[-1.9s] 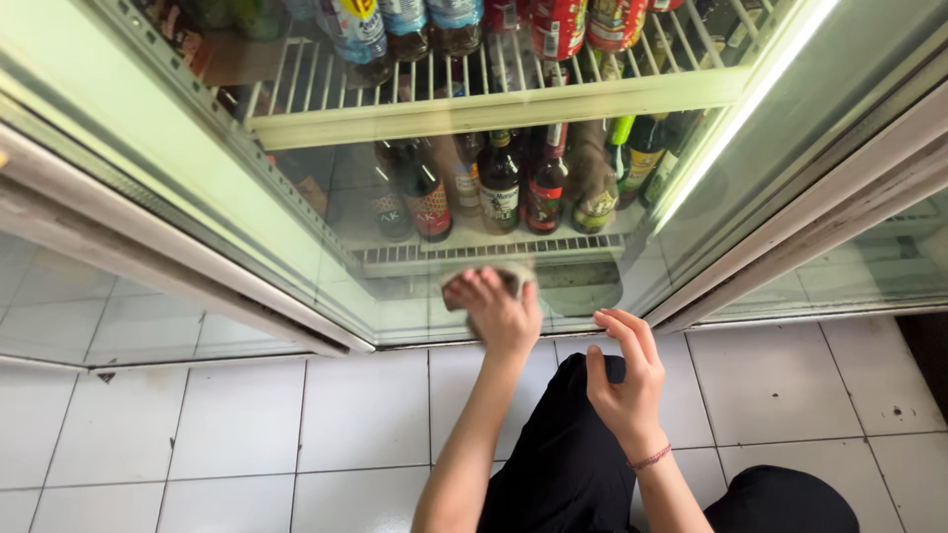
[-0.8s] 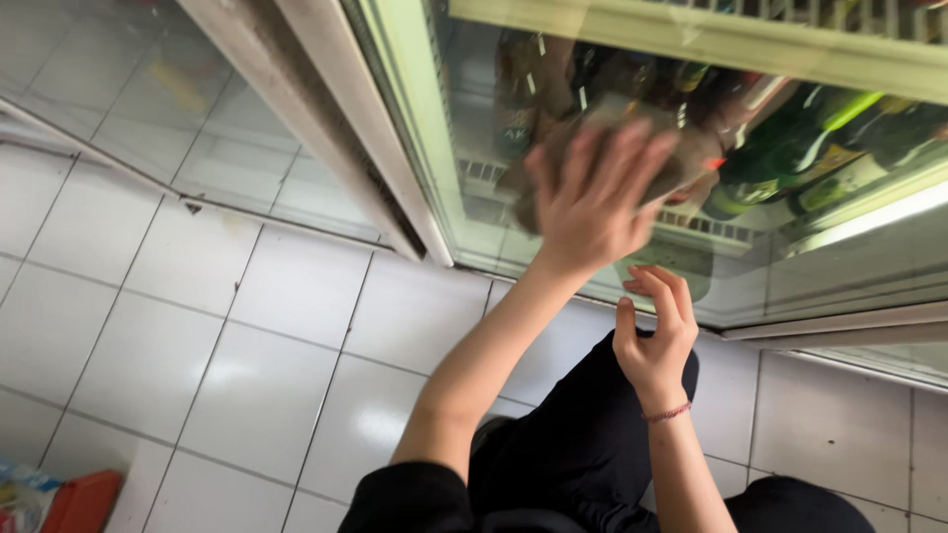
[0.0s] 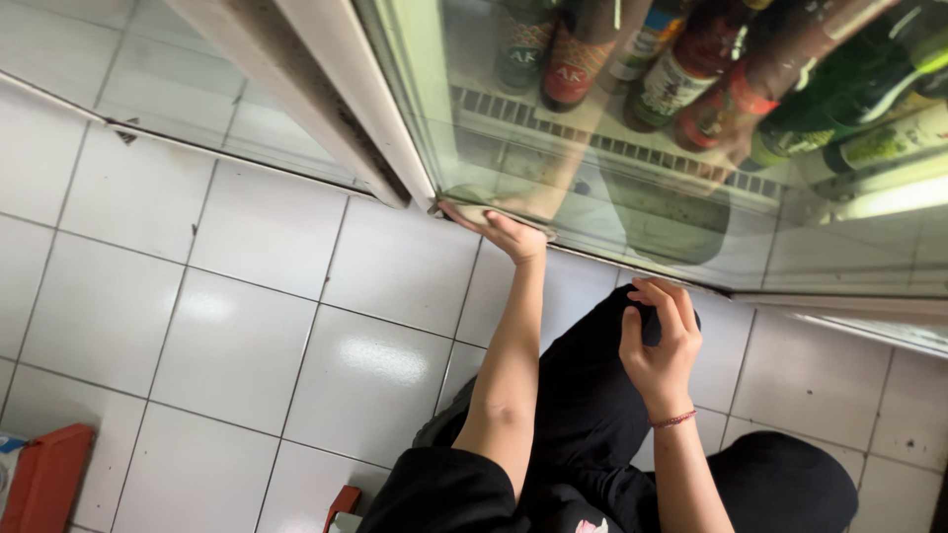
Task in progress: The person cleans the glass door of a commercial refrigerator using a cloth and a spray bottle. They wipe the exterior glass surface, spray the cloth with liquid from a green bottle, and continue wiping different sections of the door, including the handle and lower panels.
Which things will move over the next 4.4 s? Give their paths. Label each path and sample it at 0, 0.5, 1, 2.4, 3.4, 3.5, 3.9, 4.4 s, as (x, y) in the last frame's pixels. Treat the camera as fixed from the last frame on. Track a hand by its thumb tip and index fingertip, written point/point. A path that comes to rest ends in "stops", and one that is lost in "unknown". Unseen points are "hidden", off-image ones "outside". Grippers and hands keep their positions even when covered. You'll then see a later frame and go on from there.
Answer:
olive-green cloth: (493, 218) (539, 176) (595, 227) (705, 412) hidden hidden hidden outside
left hand: (490, 214)/(445, 206) (533, 186)/(471, 147) (596, 241)/(650, 249) (628, 368)/(682, 350) outside outside outside outside
right hand: (636, 307)/(638, 283) (647, 335)/(653, 310) (682, 350)/(695, 328) (706, 434)/(732, 419) outside outside outside outside

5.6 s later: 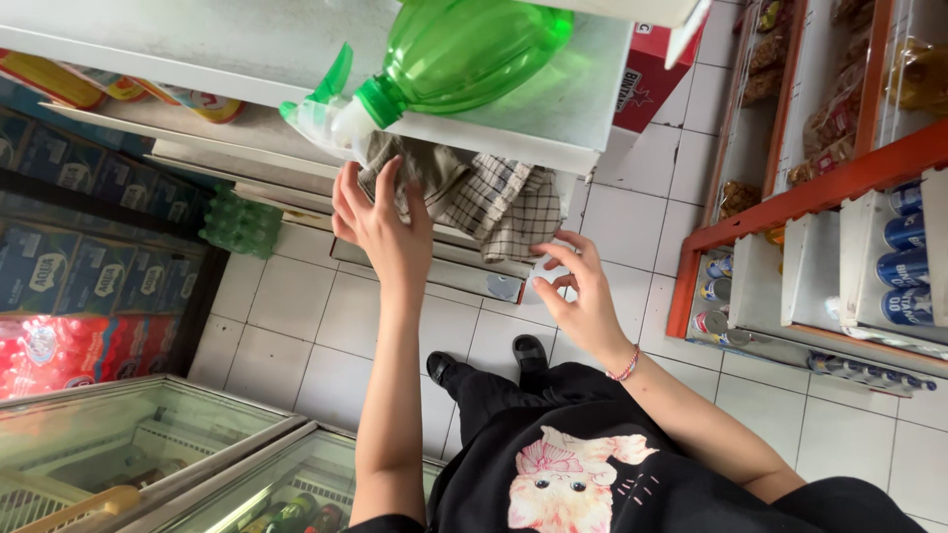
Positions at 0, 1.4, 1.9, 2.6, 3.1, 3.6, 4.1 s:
olive-green cloth: (415, 170) (340, 303) hidden hidden hidden hidden hidden
black-and-white checkered cloth: (504, 204) (242, 493) outside hidden outside hidden hidden
left hand: (414, 181)/(397, 156) outside outside unknown
right hand: (535, 279)/(535, 247) (267, 440)/(235, 393) outside outside outside outside unknown

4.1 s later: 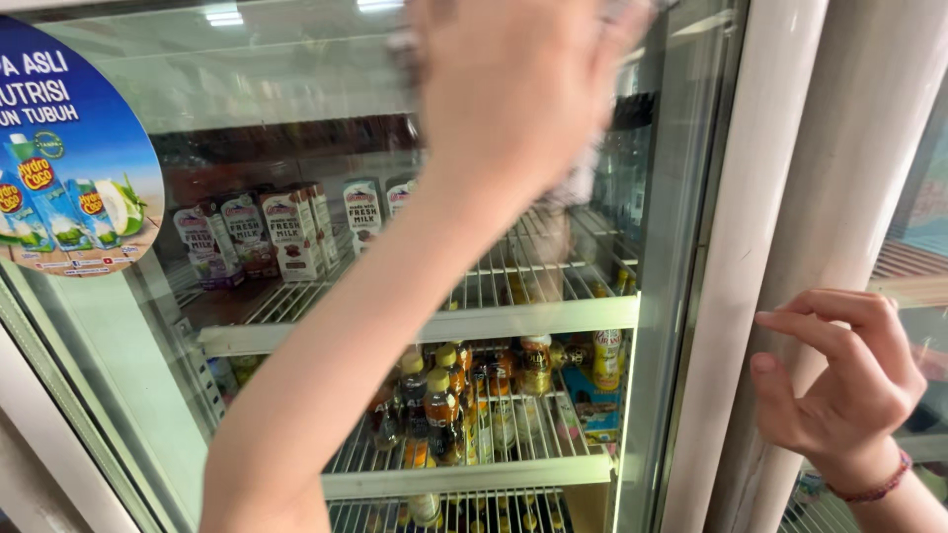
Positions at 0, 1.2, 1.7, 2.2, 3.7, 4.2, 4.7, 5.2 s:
black-and-white checkered cloth: (518, 81) outside (291, 518) (436, 435) outside (603, 464) outside outside
left hand: (691, 59)/outside (85, 176)/(53, 104) (297, 525)/(335, 522) (431, 465)/(451, 439) outside (582, 508)/(614, 484) outside outside
right hand: (772, 346)/(797, 316) (386, 364)/(391, 274) (411, 488)/(449, 440) outside outside outside outside outside

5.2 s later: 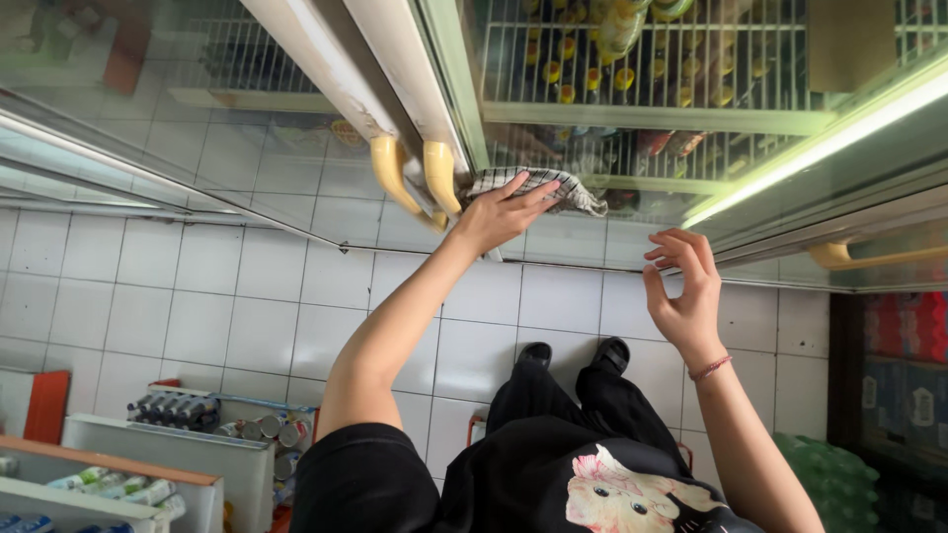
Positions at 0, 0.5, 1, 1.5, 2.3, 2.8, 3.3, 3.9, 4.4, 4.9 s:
black-and-white checkered cloth: (533, 188) (483, 84) (498, 192) (509, 206) (562, 199) (441, 176) (604, 220) (709, 233) (628, 253) (585, 176)
left hand: (540, 204)/(561, 191) (492, 119)/(521, 69) (505, 210)/(514, 194) (521, 230)/(525, 210) (589, 208)/(595, 204) (494, 185)/(478, 171) (598, 227)/(620, 223) (700, 233)/(738, 239) (624, 263)/(637, 255) (601, 197)/(633, 186)
right hand: (651, 267)/(650, 239) (639, 260)/(636, 233) (668, 242)/(667, 225) (633, 238)/(632, 233) (641, 265)/(646, 261) (656, 273)/(663, 269) (697, 282)/(708, 278) (682, 298)/(690, 290) (664, 322)/(670, 312) (632, 296)/(635, 285)

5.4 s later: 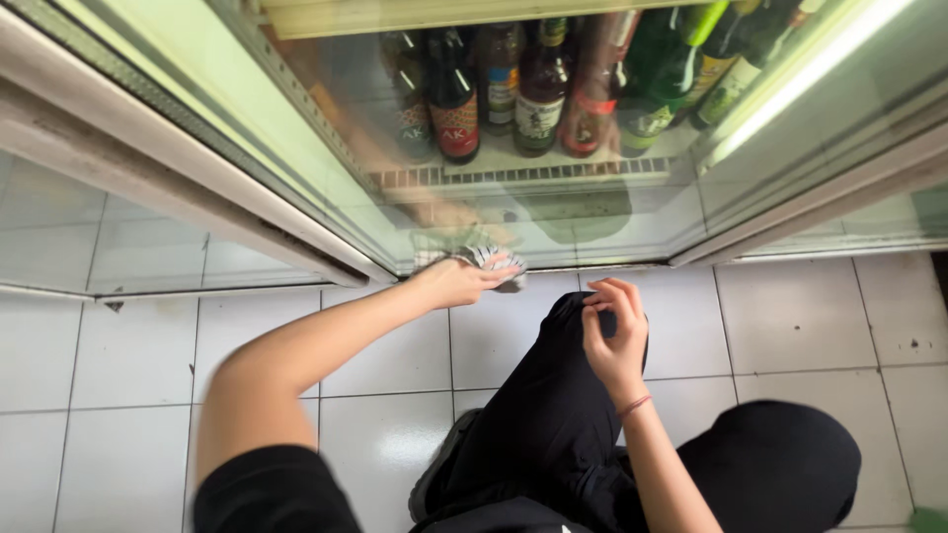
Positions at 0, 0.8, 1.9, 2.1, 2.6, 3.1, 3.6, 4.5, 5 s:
black-and-white checkered cloth: (486, 268) (434, 295) (461, 216) (521, 245) (512, 358) outside outside hidden hidden
left hand: (480, 280)/(499, 269) (433, 304)/(450, 301) (458, 262)/(468, 239) (514, 273)/(524, 249) (483, 360)/(512, 340) outside outside outside unknown
right hand: (590, 307)/(590, 287) (543, 339)/(537, 320) (552, 356)/(549, 338) (559, 356)/(558, 336) (562, 415)/(579, 395) outside outside outside outside

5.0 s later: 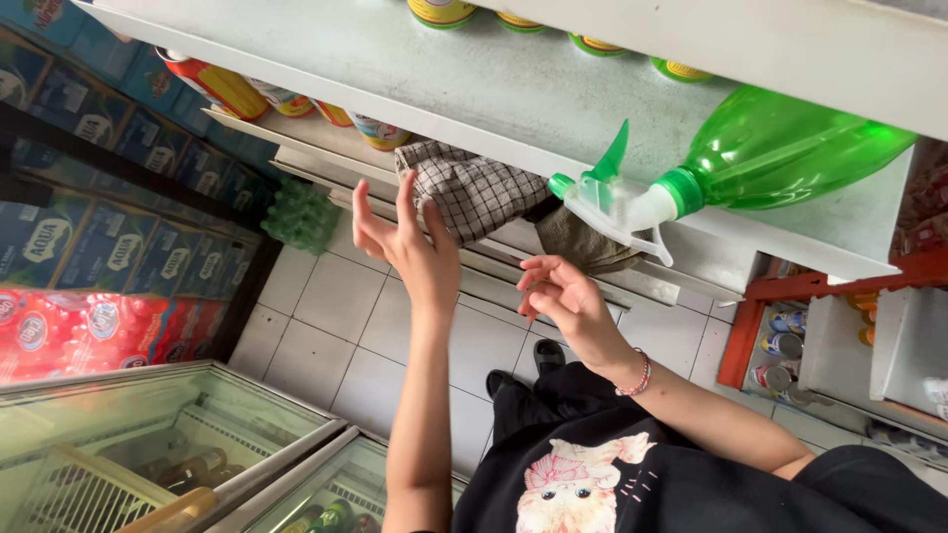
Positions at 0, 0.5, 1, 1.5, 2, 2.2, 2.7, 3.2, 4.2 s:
green spray bottle: (763, 155) (847, 191) (478, 359) (82, 469) outside outside outside outside outside
left hand: (429, 206)/(420, 181) (646, 233)/(676, 256) (310, 407)/(348, 390) outside/(92, 480) outside outside outside outside outside
right hand: (531, 298)/(522, 270) (597, 300)/(593, 273) (558, 269)/(508, 278) (223, 339)/(217, 361) (44, 322)/(38, 372) outside outside outside outside

